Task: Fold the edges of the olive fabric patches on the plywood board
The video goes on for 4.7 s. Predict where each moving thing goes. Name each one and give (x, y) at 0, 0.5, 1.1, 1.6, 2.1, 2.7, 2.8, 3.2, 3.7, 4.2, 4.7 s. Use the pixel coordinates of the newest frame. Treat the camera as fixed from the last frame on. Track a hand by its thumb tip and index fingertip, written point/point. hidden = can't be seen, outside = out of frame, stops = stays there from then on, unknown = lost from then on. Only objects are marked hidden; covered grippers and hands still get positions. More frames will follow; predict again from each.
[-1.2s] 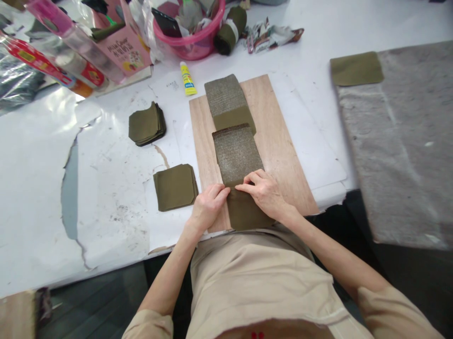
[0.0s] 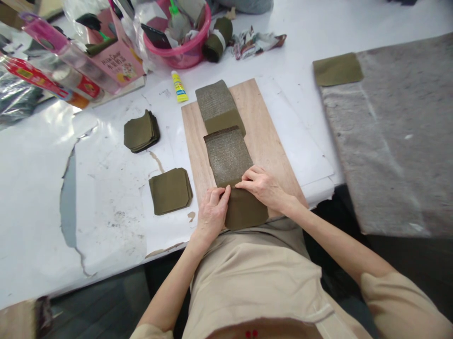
left hand: (225, 200)/(231, 186) (227, 201)/(234, 186) (228, 201)/(237, 185) (229, 201)/(238, 190) (230, 202)/(238, 191) (229, 200)/(234, 188) (229, 200)/(235, 188) (229, 201)/(236, 188) (230, 201)/(238, 186) (231, 200)/(241, 185) (233, 198)/(244, 184)
right hand: (242, 187)/(237, 187) (245, 187)/(239, 185) (254, 185)/(247, 185) (256, 183)/(249, 180) (240, 185)/(242, 187) (244, 186)/(239, 187) (245, 186)/(239, 187) (247, 187)/(240, 187) (253, 184)/(247, 186) (256, 184)/(250, 185) (258, 183)/(252, 184)

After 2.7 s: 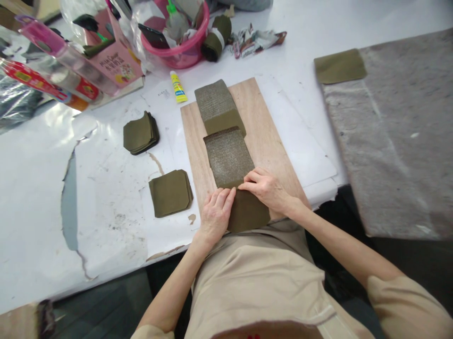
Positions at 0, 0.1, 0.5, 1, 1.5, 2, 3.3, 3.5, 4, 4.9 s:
left hand: (229, 202)/(235, 189) (230, 202)/(236, 189) (230, 203)/(237, 189) (231, 203)/(239, 188) (231, 202)/(241, 187) (234, 200)/(244, 185) (239, 196)/(252, 183) (239, 196)/(252, 183) (239, 196)/(253, 183) (223, 202)/(228, 191)
right hand: (245, 188)/(239, 189) (245, 188)/(240, 189) (247, 189)/(240, 189) (254, 186)/(248, 187) (256, 185)/(250, 186) (258, 185)/(252, 185) (264, 187)/(257, 185) (265, 184)/(257, 182) (265, 185)/(257, 182) (269, 186)/(259, 180)

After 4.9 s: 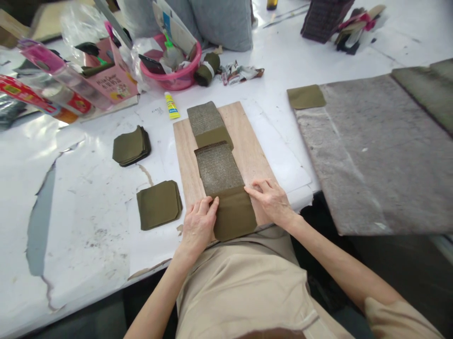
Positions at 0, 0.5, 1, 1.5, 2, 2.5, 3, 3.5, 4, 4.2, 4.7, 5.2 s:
olive fabric patch: (234, 214) (234, 212) (235, 212) (238, 215) (237, 214) (230, 213) (174, 198) (174, 201) (164, 206) stops
left hand: (212, 210)/(217, 199) (209, 211)/(210, 205) (206, 212)/(209, 206) (231, 203)/(234, 204) (214, 212)/(217, 205) (202, 212)/(209, 213) (137, 205)/(138, 198) (141, 205)/(143, 201) (169, 187)/(172, 183) (192, 161)/(188, 152) (196, 147)/(198, 149) (194, 146)/(199, 150)
right hand: (255, 194)/(246, 189) (241, 196)/(240, 193) (241, 194)/(241, 197) (242, 200)/(241, 202) (242, 204)/(244, 205) (240, 197)/(240, 198) (229, 208)/(221, 198) (230, 207)/(219, 199) (230, 207)/(220, 199) (230, 207)/(219, 200) (227, 206)/(218, 204) (224, 203)/(215, 200)

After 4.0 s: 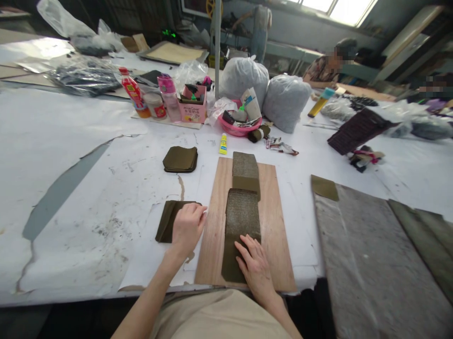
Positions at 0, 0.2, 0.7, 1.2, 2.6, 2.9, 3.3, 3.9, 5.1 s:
left hand: (204, 213)/(206, 209) (227, 197)/(226, 188) (232, 186)/(233, 187) (236, 188)/(234, 190) (231, 237)/(229, 234) (231, 237)/(228, 233) (230, 237)/(233, 231) (231, 237)/(231, 238) (230, 239)/(225, 237)
right hand: (242, 256)/(236, 244) (242, 256)/(236, 244) (242, 255)/(235, 248) (239, 249)/(233, 242) (240, 239)/(239, 240) (241, 240)/(237, 238) (242, 240)/(238, 241) (244, 241)/(243, 235) (237, 238)/(236, 236)

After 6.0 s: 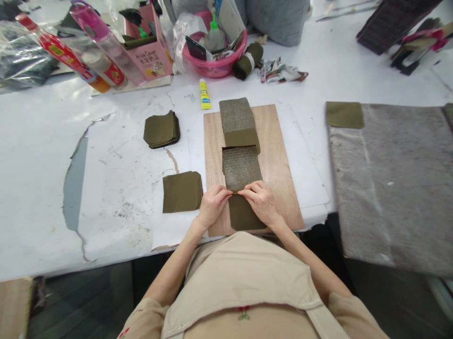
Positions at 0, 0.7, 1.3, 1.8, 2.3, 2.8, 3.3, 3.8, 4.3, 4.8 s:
left hand: (230, 195)/(232, 195) (228, 196)/(232, 195) (229, 197)/(232, 197) (229, 197)/(232, 198) (229, 199)/(231, 197) (230, 201)/(237, 193) (232, 204)/(238, 193) (232, 204)/(239, 193) (235, 205)/(244, 191) (239, 204)/(250, 192)
right hand: (243, 193)/(239, 194) (243, 193)/(237, 193) (243, 194)/(235, 193) (243, 194)/(235, 193) (243, 194)/(235, 193) (242, 194)/(237, 194) (249, 193)/(245, 192) (252, 195)/(247, 193) (258, 193)/(252, 192) (260, 193)/(254, 191)

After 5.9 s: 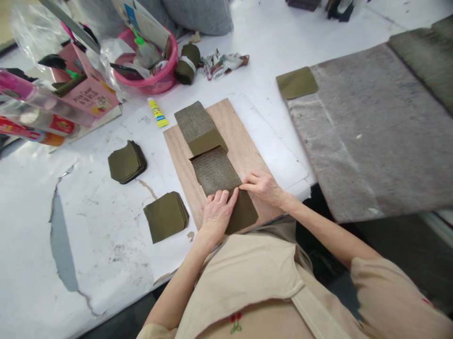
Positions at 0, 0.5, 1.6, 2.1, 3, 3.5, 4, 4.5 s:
olive fabric patch: (238, 210) (239, 210) (232, 211) (234, 213) (235, 213) (228, 214) (164, 215) (167, 214)
left hand: (229, 204)/(237, 189) (230, 202)/(239, 188) (209, 212)/(210, 210) (214, 208)/(215, 206) (223, 202)/(227, 204) (210, 207)/(216, 208) (147, 223)/(144, 216) (152, 225)/(150, 218)
right hand: (246, 188)/(241, 189) (249, 188)/(244, 188) (245, 187)/(240, 187) (238, 193)/(239, 193) (244, 183)/(241, 183) (234, 191)/(233, 194) stops

